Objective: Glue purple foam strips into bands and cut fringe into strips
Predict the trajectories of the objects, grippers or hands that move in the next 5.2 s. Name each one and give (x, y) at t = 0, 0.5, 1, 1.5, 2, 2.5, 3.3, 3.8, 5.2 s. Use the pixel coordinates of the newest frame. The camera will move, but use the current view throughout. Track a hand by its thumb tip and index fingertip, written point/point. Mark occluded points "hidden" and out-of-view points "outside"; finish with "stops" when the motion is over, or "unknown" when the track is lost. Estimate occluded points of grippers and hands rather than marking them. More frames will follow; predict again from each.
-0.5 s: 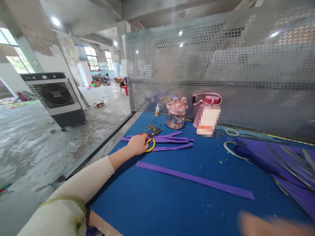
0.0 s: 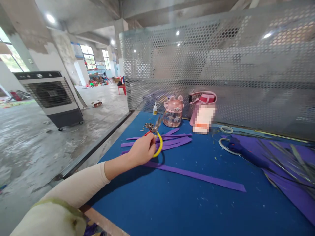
red and yellow handled scissors: (155, 136) (195, 166) (230, 177) (233, 179) (228, 179) (227, 177) (226, 173) (229, 177) (271, 182)
bunch of purple foam strips: (165, 140) (165, 140) (165, 140) (165, 140) (163, 140) (160, 148) (170, 167) (170, 167) (189, 164)
left hand: (152, 144)/(153, 145) (187, 184)/(188, 184) (206, 188)/(196, 165) (184, 155)/(183, 148) (160, 142)/(155, 136) (162, 146)/(162, 141) (156, 137)/(144, 126) (167, 129)/(161, 121) (192, 170)/(190, 157)

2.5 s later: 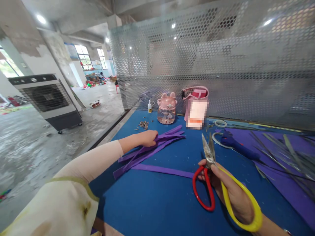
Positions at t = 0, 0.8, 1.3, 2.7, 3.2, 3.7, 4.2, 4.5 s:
red and yellow handled scissors: (213, 172) (213, 167) (215, 172) (255, 174) (244, 181) (235, 185) (236, 185) (241, 182)
purple foam strip: (180, 173) (180, 173) (180, 173) (180, 173) (201, 192) (186, 192) (186, 181) (185, 183)
bunch of purple foam strips: (153, 146) (161, 165) (161, 165) (180, 162) (173, 162) stops
left hand: (155, 143)/(156, 138) (150, 135)/(139, 124) (159, 126)/(154, 118) (183, 166)/(182, 154) (176, 171)/(171, 178) (168, 175)/(170, 168) (168, 153)/(169, 157) (168, 157)/(168, 164)
right hand: (210, 163)/(201, 163) (208, 165)/(200, 163) (209, 164)/(200, 164) (234, 165)/(240, 154) (221, 176)/(221, 163) (215, 185)/(216, 170) (215, 182)/(218, 169) (219, 178)/(223, 165)

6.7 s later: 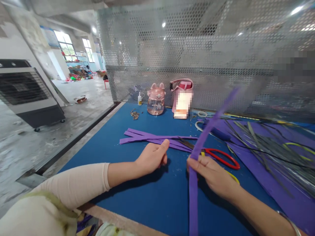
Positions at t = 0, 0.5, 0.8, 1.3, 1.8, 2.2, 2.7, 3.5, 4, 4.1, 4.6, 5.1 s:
purple foam strip: (194, 157) (181, 164) (186, 162) (185, 161) (195, 156) (189, 158) (189, 157) (174, 144) (168, 143) (165, 143) (185, 153) (170, 143)
left hand: (174, 142)/(170, 162) (185, 149)/(177, 156) (171, 135)/(174, 156) (182, 160)/(175, 171) (184, 163)/(167, 177) (183, 156)/(184, 155) (171, 145)/(170, 152) (135, 150)/(135, 149) (126, 147)/(123, 155) (120, 145)/(117, 151) (188, 154)/(189, 156) (176, 140)/(179, 142)
right hand: (185, 158)/(193, 173) (176, 179)/(186, 186) (179, 161)/(189, 174) (181, 158)/(188, 174) (199, 143)/(199, 159) (187, 151)/(191, 167) (187, 150)/(189, 166) (201, 150)/(200, 146) (208, 138)/(206, 142) (202, 141)/(201, 143) (189, 148)/(190, 145) (220, 165)/(207, 146)

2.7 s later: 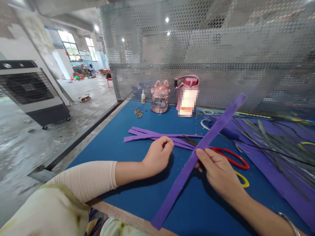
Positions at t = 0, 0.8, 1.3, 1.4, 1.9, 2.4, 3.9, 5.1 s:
red and yellow handled scissors: (220, 152) (220, 152) (220, 152) (220, 152) (220, 152) (211, 152) (230, 144) (195, 152)
purple foam strip: (195, 156) (181, 142) (173, 141) (170, 141) (190, 152) (175, 140) (154, 156) (157, 140)
left hand: (177, 143)/(176, 151) (139, 148)/(140, 148) (131, 145)/(128, 153) (125, 143)/(121, 149) (194, 153)/(196, 155) (182, 138)/(185, 141) (168, 170)/(168, 176) (180, 145)/(185, 152)
right hand: (193, 149)/(196, 165) (208, 149)/(207, 145) (216, 137)/(213, 140) (209, 140)/(208, 142) (196, 147)/(196, 144) (228, 164)/(214, 145) (210, 144)/(212, 140) (188, 174)/(190, 152)

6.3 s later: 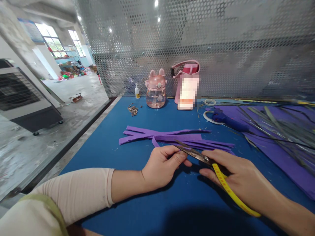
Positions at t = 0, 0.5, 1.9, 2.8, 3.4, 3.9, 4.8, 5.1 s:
left hand: (188, 150)/(191, 159) (185, 147)/(189, 151) (181, 146)/(187, 151) (184, 151)/(189, 156) (187, 149)/(192, 156) (188, 151)/(192, 158) (187, 152)/(196, 161) (187, 152)/(195, 163)
right hand: (199, 168)/(199, 161) (197, 182)/(198, 153) (199, 186)/(195, 153) (197, 171)/(196, 162) (198, 180)/(193, 156) (197, 173)/(197, 166) (199, 181)/(195, 162) (200, 175)/(198, 162)

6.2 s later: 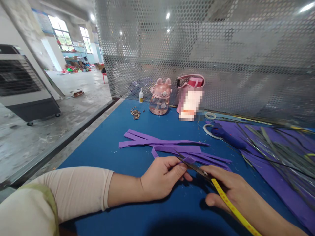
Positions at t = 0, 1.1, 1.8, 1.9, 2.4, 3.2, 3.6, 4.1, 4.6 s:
left hand: (188, 163)/(193, 173) (186, 163)/(192, 172) (185, 161)/(188, 171) (186, 162)/(188, 175) (187, 164)/(189, 177) (188, 163)/(190, 172) (187, 162)/(188, 178) stops
right hand: (200, 197)/(194, 175) (199, 196)/(194, 175) (205, 206)/(197, 169) (205, 205)/(196, 170) (201, 192)/(197, 175) (200, 196)/(194, 172) (197, 187)/(192, 173) stops

